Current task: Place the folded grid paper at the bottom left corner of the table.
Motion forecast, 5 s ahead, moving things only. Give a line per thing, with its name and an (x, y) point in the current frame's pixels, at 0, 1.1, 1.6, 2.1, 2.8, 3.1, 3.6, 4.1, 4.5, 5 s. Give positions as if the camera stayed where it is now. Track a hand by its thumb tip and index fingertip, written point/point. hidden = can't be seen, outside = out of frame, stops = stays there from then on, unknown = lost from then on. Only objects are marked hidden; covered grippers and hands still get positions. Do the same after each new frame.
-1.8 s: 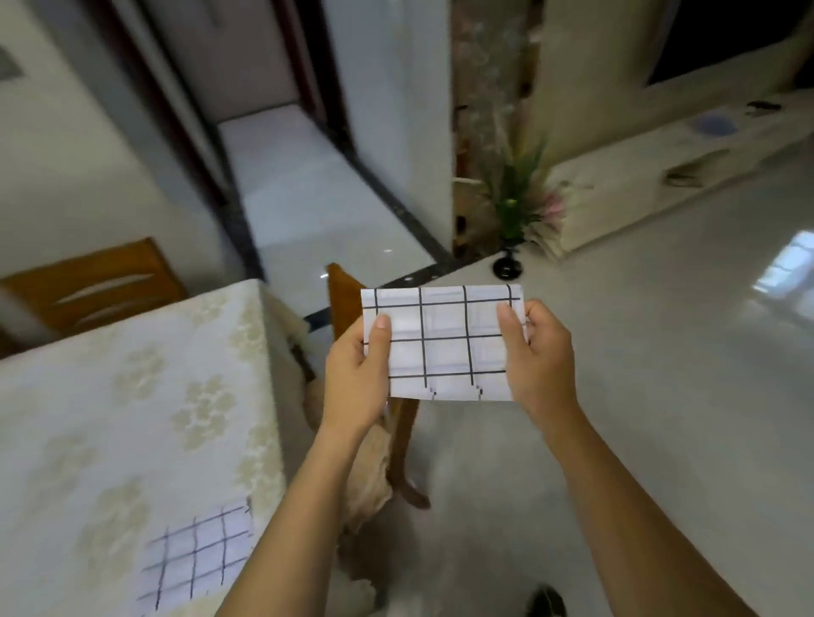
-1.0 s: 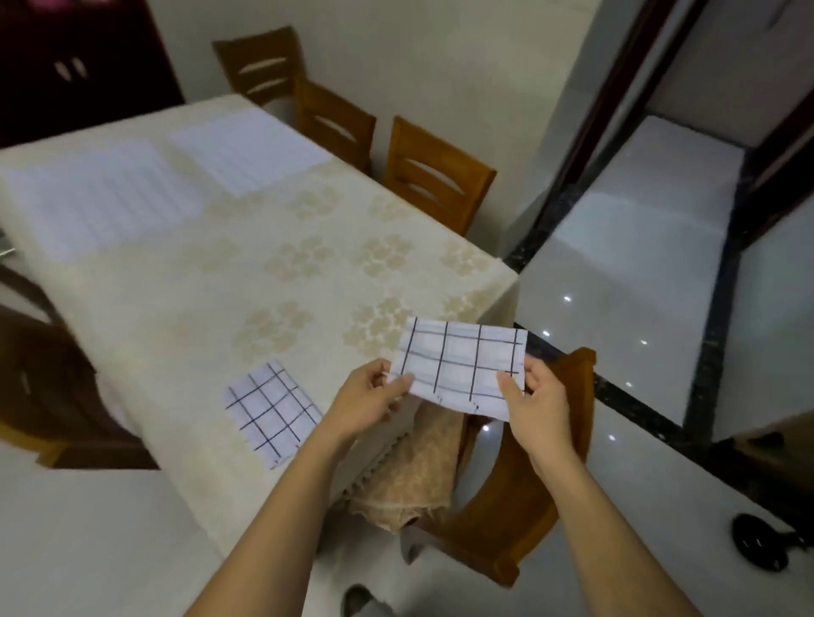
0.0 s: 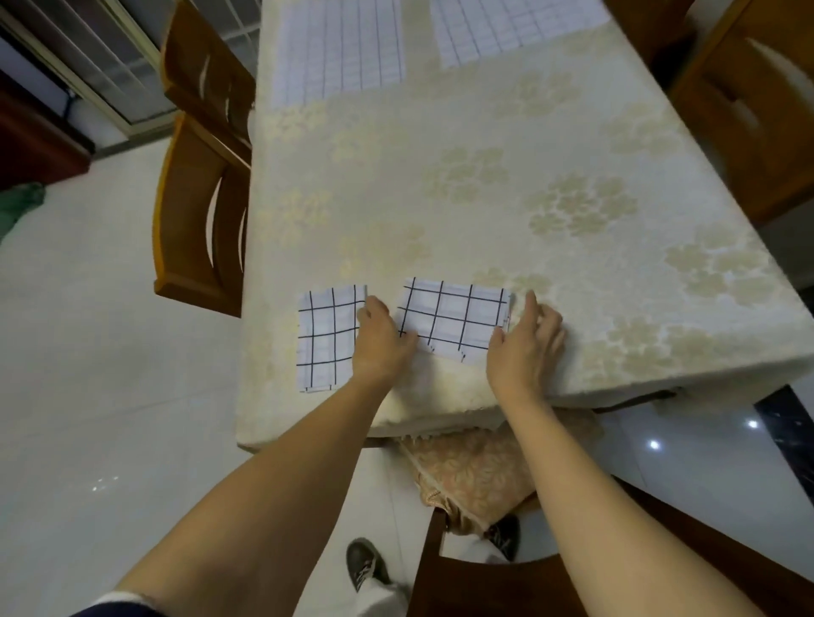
left hand: (410, 331)/(388, 316) (312, 310)/(306, 293) outside outside outside outside outside outside outside outside
right hand: (499, 331)/(530, 297) (360, 302)/(387, 283) outside outside outside outside outside outside outside outside

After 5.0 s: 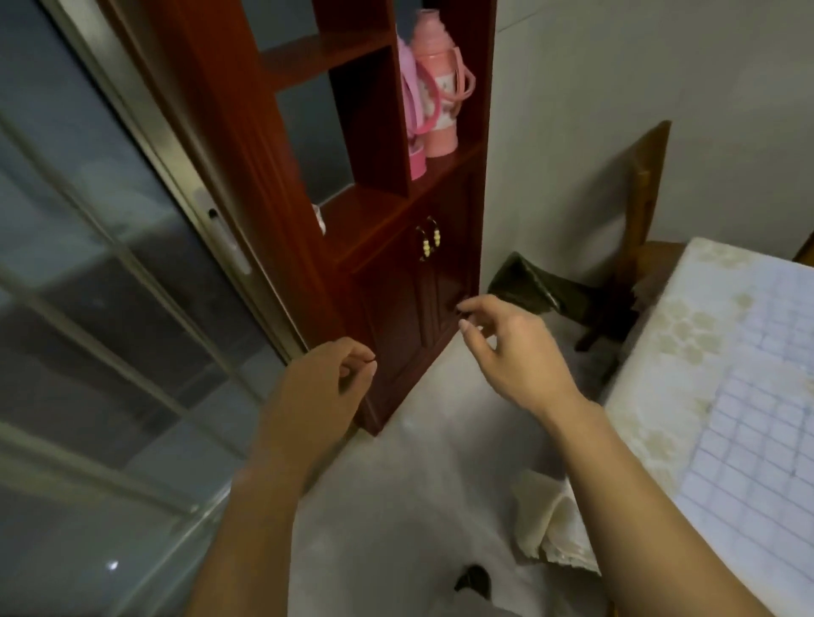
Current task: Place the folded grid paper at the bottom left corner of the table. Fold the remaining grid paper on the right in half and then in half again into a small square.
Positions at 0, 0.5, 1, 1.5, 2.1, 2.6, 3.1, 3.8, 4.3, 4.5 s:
white grid paper sheet: (782, 315) (782, 315) (782, 315) (782, 315) (782, 315) (782, 315) (782, 315) outside outside outside
left hand: (372, 363)/(376, 359) (416, 227)/(421, 226) (493, 162)/(495, 163) (571, 131)/(573, 134) (778, 131)/(782, 134) outside (797, 278)/outside (798, 307)/outside (812, 304)/outside (810, 305)/outside
right hand: (462, 321)/(458, 304) (477, 208)/(476, 205) (535, 158)/(536, 162) (609, 137)/(609, 141) (811, 148)/(813, 155) outside (803, 301)/outside (788, 329)/outside (756, 303)/(743, 303) (778, 299)/(757, 315)

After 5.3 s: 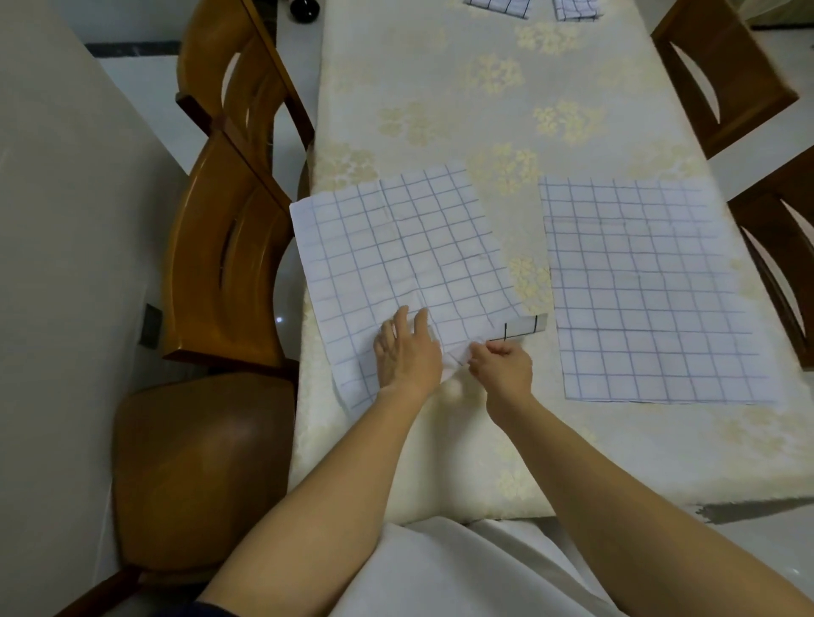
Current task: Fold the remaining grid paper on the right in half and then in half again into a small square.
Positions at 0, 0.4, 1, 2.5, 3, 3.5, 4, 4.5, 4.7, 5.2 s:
white grid paper sheet: (410, 277) (413, 278) (500, 279) (454, 316) (444, 315) stops
left hand: (434, 336)/(419, 307) (440, 340)/(425, 307) (470, 287)/(458, 259) (340, 309)/(311, 292) (432, 296)/(418, 262) (434, 261)/(420, 230) (440, 330)/(428, 290) (464, 328)/(446, 287) (463, 311)/(446, 277) (462, 313)/(445, 277)
right hand: (471, 349)/(475, 353) (468, 366)/(464, 382) (617, 277)/(616, 289) (561, 280)/(593, 262) (461, 307)/(473, 275) (451, 265)/(459, 236) (451, 334)/(462, 302) (530, 361)/(558, 332) (549, 338)/(576, 314) (558, 293)/(577, 293)

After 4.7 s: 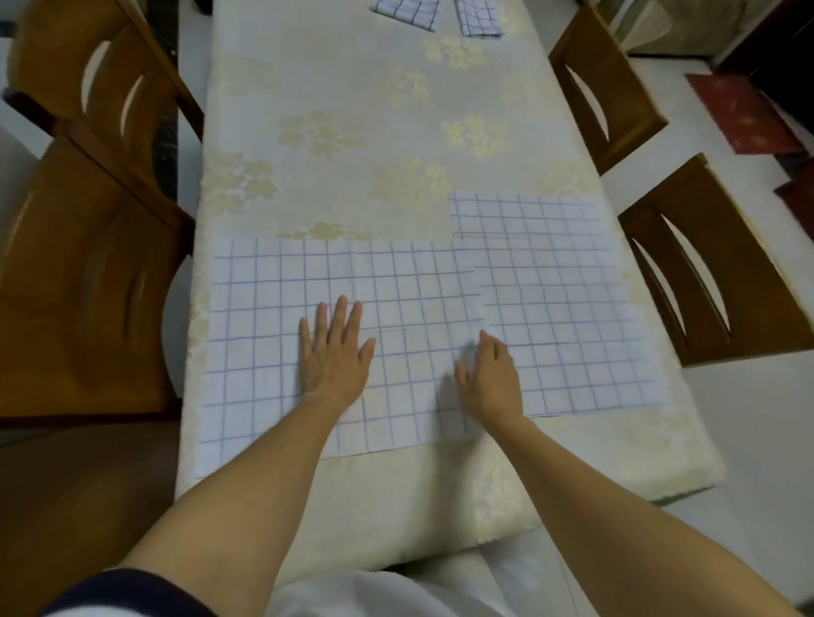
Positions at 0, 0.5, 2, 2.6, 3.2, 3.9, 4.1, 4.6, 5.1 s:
white grid paper sheet: (350, 343) (351, 343) (303, 350) (290, 353) (284, 351) stops
left hand: (370, 337)/(352, 300) (371, 339)/(351, 301) (225, 335)/(240, 335) (215, 357)/(200, 342) (214, 363)/(200, 338) (264, 350)/(248, 320) (263, 347)/(251, 319) (266, 339)/(258, 310) (346, 358)/(317, 314)
right hand: (459, 360)/(485, 332) (467, 312)/(487, 310) (233, 348)/(244, 312) (293, 381)/(303, 333) (274, 382)/(284, 331) (274, 380)/(283, 326) (272, 379)/(281, 326) (283, 358)/(283, 312) (336, 296)/(336, 270)

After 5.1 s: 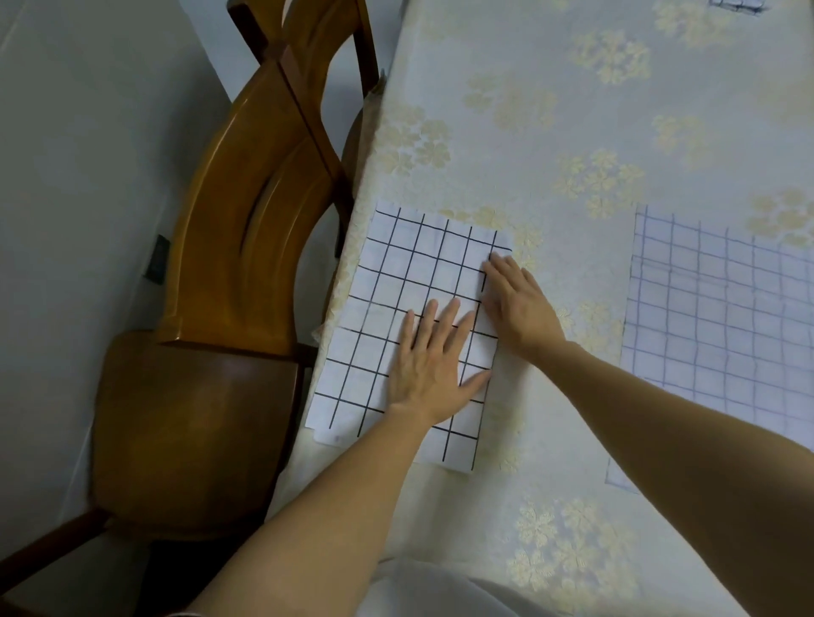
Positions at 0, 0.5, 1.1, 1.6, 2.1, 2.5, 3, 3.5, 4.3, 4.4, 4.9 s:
white grid paper sheet: (413, 333) (413, 333) (413, 333) (413, 333) (413, 333) (413, 333) (415, 333) (445, 395) (465, 371) (466, 365) (480, 348)
left hand: (484, 368)/(463, 310) (500, 388)/(473, 310) (469, 441)/(458, 354) (464, 387)/(443, 328) (447, 335)/(436, 281) (447, 334)/(436, 279) (457, 329)/(450, 273) (503, 366)/(490, 372) (446, 281)/(437, 282) (444, 276)/(435, 277) (461, 290)/(458, 254)
right hand: (486, 295)/(491, 265) (496, 284)/(510, 244) (458, 416)/(477, 349) (471, 412)/(499, 352) (508, 308)/(522, 276) (514, 267)/(530, 244) (488, 370)/(486, 382) (508, 416)/(512, 423) (560, 320)/(561, 310) (564, 317)/(565, 312) (516, 309)/(524, 280)

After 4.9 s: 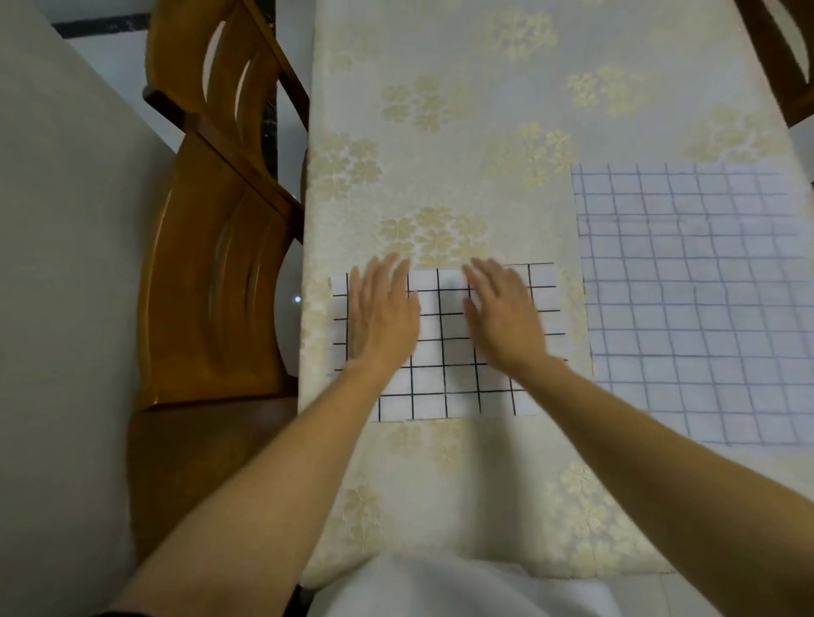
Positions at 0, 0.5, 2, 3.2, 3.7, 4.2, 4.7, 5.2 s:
white grid paper sheet: (444, 341) (444, 341) (445, 342) (388, 347) (393, 347) (404, 360) (454, 365) (452, 354)
left hand: (412, 292)/(402, 259) (393, 312)/(371, 276) (440, 318)/(427, 277) (343, 314)/(325, 290) (434, 304)/(450, 281) (433, 307)/(437, 304) (419, 312)/(416, 310) (392, 297)/(385, 262)
right hand: (467, 296)/(470, 266) (518, 289)/(547, 260) (533, 299)/(537, 322) (418, 368)/(428, 326) (442, 348)/(470, 335) (447, 358)/(464, 361) (495, 312)/(503, 316) (504, 288)/(519, 257)

